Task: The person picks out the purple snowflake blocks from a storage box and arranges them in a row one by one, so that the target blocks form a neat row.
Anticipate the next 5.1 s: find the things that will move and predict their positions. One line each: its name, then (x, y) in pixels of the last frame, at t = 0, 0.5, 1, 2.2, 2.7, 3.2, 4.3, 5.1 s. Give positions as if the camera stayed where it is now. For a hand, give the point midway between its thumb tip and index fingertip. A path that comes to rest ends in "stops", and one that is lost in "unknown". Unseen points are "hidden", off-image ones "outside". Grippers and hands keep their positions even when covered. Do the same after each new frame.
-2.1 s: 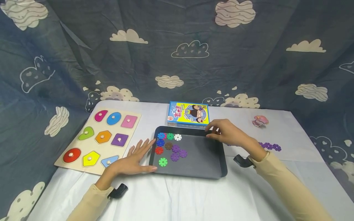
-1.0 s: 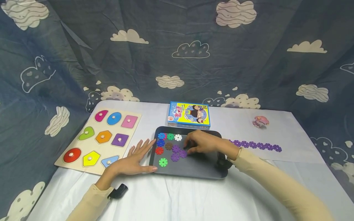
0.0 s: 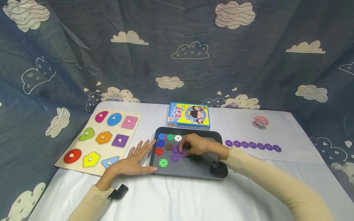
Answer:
purple snowflake block: (183, 153) (184, 154) (186, 153) (206, 140) (229, 134) (252, 132) (282, 144) (285, 149)
right hand: (188, 154) (189, 155) (190, 155) (210, 139) (234, 134) (257, 133) (287, 142) (291, 147)

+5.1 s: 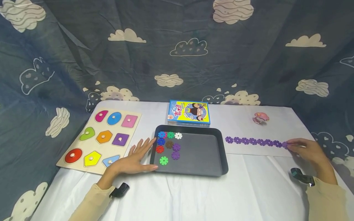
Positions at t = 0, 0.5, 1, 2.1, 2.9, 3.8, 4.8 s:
right hand: (292, 143) (293, 143) (294, 144) (290, 138) (261, 129) (217, 132) (188, 141)

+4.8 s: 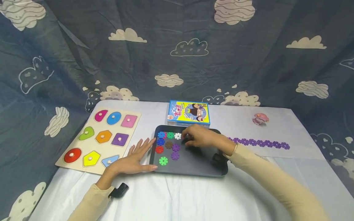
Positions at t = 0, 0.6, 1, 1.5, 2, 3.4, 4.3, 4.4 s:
purple snowflake block: (176, 147) (175, 147) (175, 148) (176, 147) (179, 146) (199, 137) (234, 130) (239, 130)
right hand: (188, 142) (182, 147) (181, 148) (181, 148) (183, 147) (204, 137) (239, 130) (244, 129)

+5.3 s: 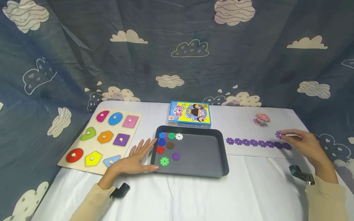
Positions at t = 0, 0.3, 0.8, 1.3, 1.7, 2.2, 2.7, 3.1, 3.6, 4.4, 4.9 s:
purple snowflake block: (279, 134) (288, 138) (295, 145) stops
right hand: (283, 134) (293, 138) (301, 143) (302, 144) (302, 144) (302, 145) (303, 146) (303, 147) (303, 147) (299, 139) (262, 128)

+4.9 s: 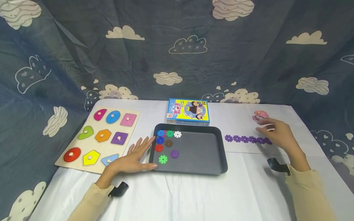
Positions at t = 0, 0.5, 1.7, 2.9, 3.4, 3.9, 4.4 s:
purple snowflake block: (175, 154) (175, 154) (175, 154) (175, 154) (179, 152) (185, 146) (197, 137)
right hand: (261, 126) (227, 125) (182, 148) (179, 155) (181, 155) (188, 148) (202, 138)

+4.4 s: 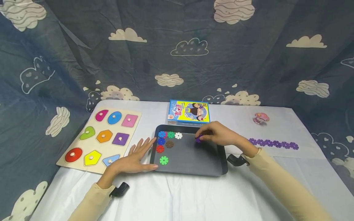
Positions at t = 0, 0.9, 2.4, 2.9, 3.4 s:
purple snowflake block: (198, 139) (245, 126) hidden (304, 146) hidden
right hand: (202, 139) (248, 125) unknown

